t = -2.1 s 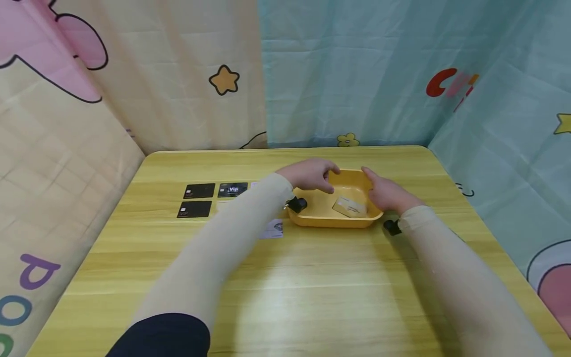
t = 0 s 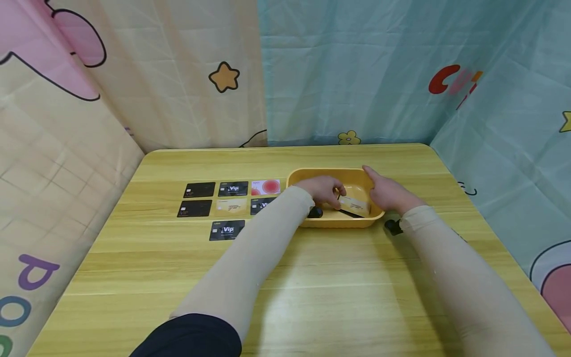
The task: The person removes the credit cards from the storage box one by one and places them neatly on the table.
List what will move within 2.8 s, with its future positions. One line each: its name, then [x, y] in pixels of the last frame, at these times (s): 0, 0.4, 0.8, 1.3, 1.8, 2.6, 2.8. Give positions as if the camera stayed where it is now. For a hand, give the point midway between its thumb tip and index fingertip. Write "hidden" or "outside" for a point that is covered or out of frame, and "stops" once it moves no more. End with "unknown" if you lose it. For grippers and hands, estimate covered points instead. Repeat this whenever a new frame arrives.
gold credit card: [353, 205] [353, 206] [354, 205] [353, 204] [353, 203] [349, 197] [342, 191]
left hand: [342, 203] [342, 203] [342, 202] [341, 198] [342, 197] [338, 189] [331, 184]

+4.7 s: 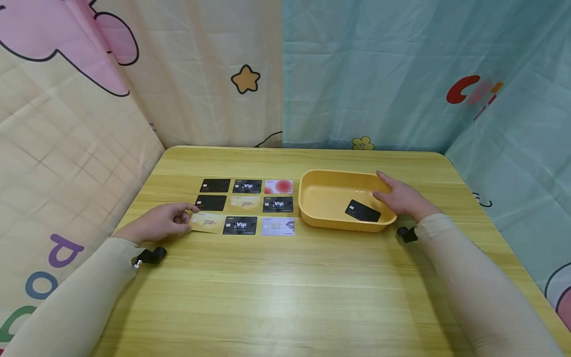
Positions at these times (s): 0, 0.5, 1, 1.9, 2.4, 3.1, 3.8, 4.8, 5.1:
left hand: [191, 222] [190, 225] [189, 226] [188, 226] [189, 225] [189, 226] [207, 193] [338, 183] [348, 190]

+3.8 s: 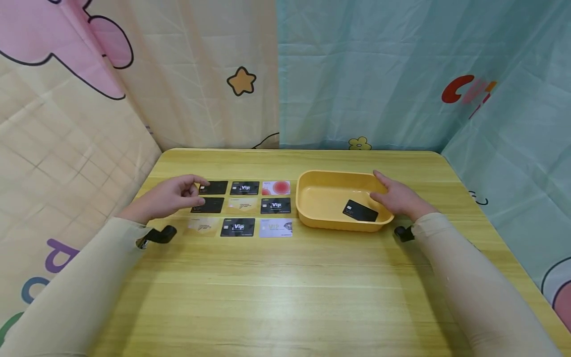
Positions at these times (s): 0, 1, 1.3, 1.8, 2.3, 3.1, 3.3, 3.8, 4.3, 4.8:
left hand: [204, 195] [335, 183] [346, 190] [349, 205] [349, 208] [348, 208] [348, 208] [349, 207] [349, 203] [349, 202]

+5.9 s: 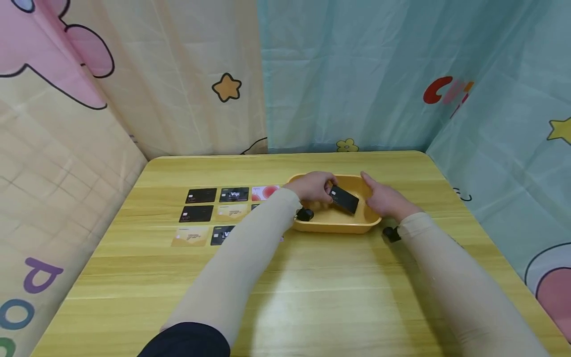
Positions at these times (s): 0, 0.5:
plain black credit card: [344, 199] [323, 170]
left hand: [334, 194] [313, 170]

